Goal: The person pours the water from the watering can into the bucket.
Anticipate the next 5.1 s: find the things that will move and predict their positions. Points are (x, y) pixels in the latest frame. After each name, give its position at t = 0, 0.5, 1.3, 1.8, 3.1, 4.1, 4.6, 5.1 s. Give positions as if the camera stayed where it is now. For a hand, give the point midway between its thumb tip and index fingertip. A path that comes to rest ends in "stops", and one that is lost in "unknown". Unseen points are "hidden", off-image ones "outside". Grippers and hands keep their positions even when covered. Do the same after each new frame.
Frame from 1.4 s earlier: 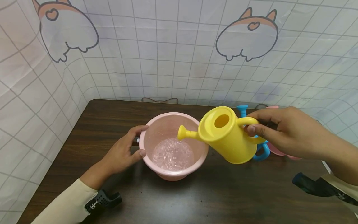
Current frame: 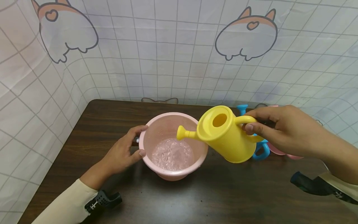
right hand: (244, 128) (243, 125) (241, 124) (241, 123) (238, 121) (229, 118) stops

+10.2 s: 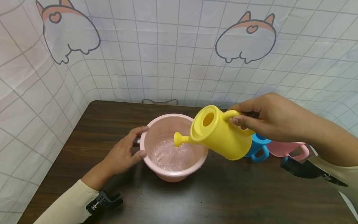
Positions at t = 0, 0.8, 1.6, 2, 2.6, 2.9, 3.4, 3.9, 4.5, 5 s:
yellow watering can: (222, 133) (221, 132) (220, 129) (218, 129) (216, 128) (215, 128) (211, 129) (210, 129) (212, 128) (217, 128)
right hand: (227, 119) (223, 119) (215, 115) (211, 115) (208, 115) (208, 117) (203, 117) (199, 117) (203, 116) (211, 117)

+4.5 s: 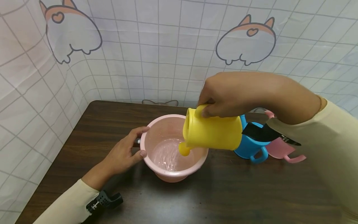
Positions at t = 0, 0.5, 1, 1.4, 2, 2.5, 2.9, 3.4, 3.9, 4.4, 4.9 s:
yellow watering can: (213, 129) (217, 129) (223, 129) (226, 132) (231, 137) (235, 144) (232, 133) (223, 130) (219, 131) stops
right hand: (203, 117) (212, 117) (221, 116) (232, 121) (252, 138) (255, 147) (247, 139) (234, 135) (228, 135) (224, 140) (233, 139)

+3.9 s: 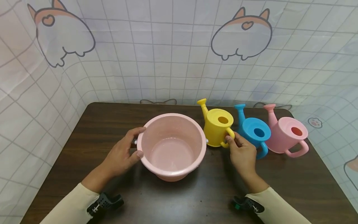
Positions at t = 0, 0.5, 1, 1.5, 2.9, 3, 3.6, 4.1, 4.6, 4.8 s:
right hand: (227, 132) (223, 137) (232, 135) (258, 137) (256, 147) (258, 147) (263, 147) stops

